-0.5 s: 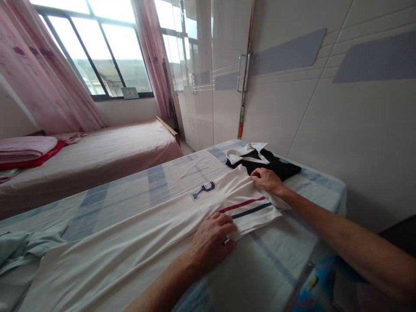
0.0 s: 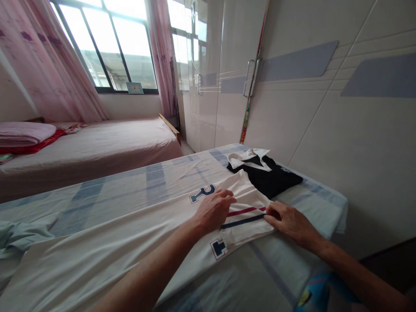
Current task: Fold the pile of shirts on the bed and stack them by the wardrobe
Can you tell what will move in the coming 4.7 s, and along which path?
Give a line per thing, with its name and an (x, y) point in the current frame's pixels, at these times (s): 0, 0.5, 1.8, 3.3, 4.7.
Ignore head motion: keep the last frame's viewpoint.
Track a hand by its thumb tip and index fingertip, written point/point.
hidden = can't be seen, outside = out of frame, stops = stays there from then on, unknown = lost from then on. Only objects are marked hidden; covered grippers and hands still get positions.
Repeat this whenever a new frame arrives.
white T-shirt with navy block letters: (170, 230) (177, 229) (168, 244) (162, 248) (227, 210)
left hand: (229, 203)/(239, 204) (244, 175)/(240, 175) (107, 238)/(112, 226) (15, 271)/(7, 283) (233, 251)/(233, 219)
right hand: (267, 215)/(269, 219) (268, 217)/(268, 218) (252, 205)/(247, 191) (178, 226)/(175, 208) (251, 188)/(249, 177)

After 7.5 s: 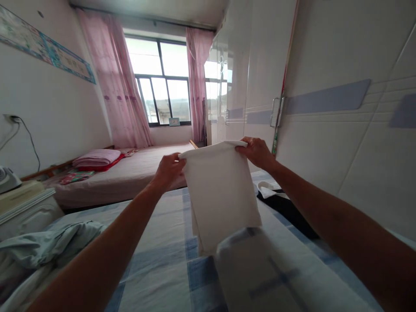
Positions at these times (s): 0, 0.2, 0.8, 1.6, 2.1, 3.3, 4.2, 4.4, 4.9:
white T-shirt with navy block letters: (221, 192) (213, 166) (220, 241) (219, 244) (220, 241) (216, 201) (225, 229) (226, 227) (231, 212)
left hand: (189, 159)/(189, 161) (182, 148)/(186, 147) (190, 233)/(196, 230) (196, 228)/(195, 220) (193, 228)/(190, 219) (193, 192)/(190, 175) (210, 245)/(211, 233) (211, 247)/(210, 231) (204, 242)/(204, 225)
right hand: (239, 147)/(238, 148) (240, 142)/(239, 141) (250, 225)/(245, 222) (242, 217)/(242, 210) (250, 223)/(251, 220) (238, 190)/(235, 175) (252, 221)/(255, 215) (245, 216)/(248, 217) (244, 198)/(241, 195)

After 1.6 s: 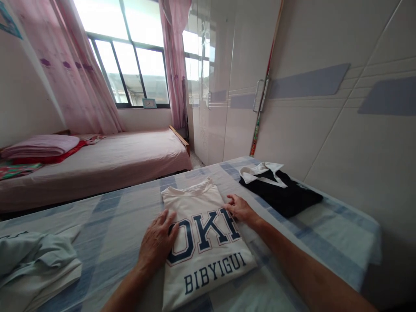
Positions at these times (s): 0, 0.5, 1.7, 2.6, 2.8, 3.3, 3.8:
white T-shirt with navy block letters: (203, 234) (204, 231) (198, 192) (209, 220) (210, 217) (215, 204) (275, 177)
left hand: (177, 222)/(176, 212) (173, 222)/(170, 212) (170, 184)/(166, 164) (192, 240)/(194, 225) (193, 240)/(193, 222) (186, 236)/(186, 218) (186, 235)/(186, 225)
right hand: (226, 204)/(226, 196) (234, 210)/(235, 206) (223, 178)/(219, 161) (236, 207)/(238, 201) (229, 203)/(232, 204) (229, 185)/(225, 183) (291, 176)/(292, 174)

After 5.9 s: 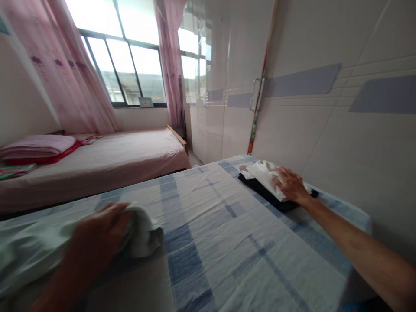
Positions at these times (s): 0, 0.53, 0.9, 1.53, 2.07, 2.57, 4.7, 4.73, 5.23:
white T-shirt with navy block letters: (270, 179) (279, 180) stops
pale green shirt with black script: hidden (9, 281) (83, 246) (206, 215) (212, 215) (180, 209) (200, 262) (204, 245) (200, 206)
right hand: (273, 182)/(273, 174) (189, 231)/(185, 204) (187, 169)/(187, 177) (249, 191)/(251, 190) (260, 185)/(258, 187) (251, 144)/(249, 144) (288, 220)/(283, 211) (293, 206)/(288, 198) (300, 241)/(284, 219)

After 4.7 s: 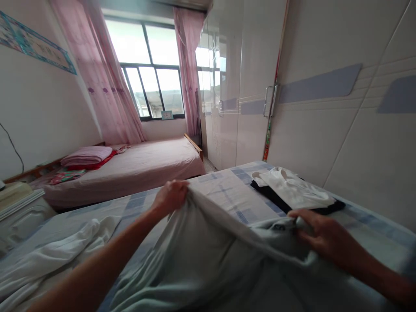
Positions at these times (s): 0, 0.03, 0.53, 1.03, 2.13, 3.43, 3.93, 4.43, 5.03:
pale green shirt with black script: (208, 260) (211, 245) (208, 208) (181, 272) (189, 303) (192, 252) (174, 137) (196, 269) (204, 263)
left hand: (186, 188)/(193, 189) (188, 172)/(195, 172) unknown
right hand: (297, 229)/(292, 220) (302, 215)/(297, 206) (301, 246)/(286, 224) (269, 225)/(268, 216) (284, 244)/(280, 236) (261, 256)/(257, 256) (302, 77)/(283, 90) (289, 242)/(279, 235) (258, 202)/(259, 202)

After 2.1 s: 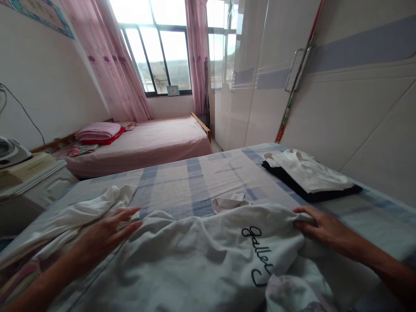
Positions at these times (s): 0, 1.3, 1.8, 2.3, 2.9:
pale green shirt with black script: (202, 256) (204, 219) (193, 100) (208, 232) (215, 228)
right hand: (294, 220)/(290, 213) (272, 227)/(266, 226) (380, 8)/(339, 36) (302, 217)/(290, 211) (273, 180)/(272, 180)

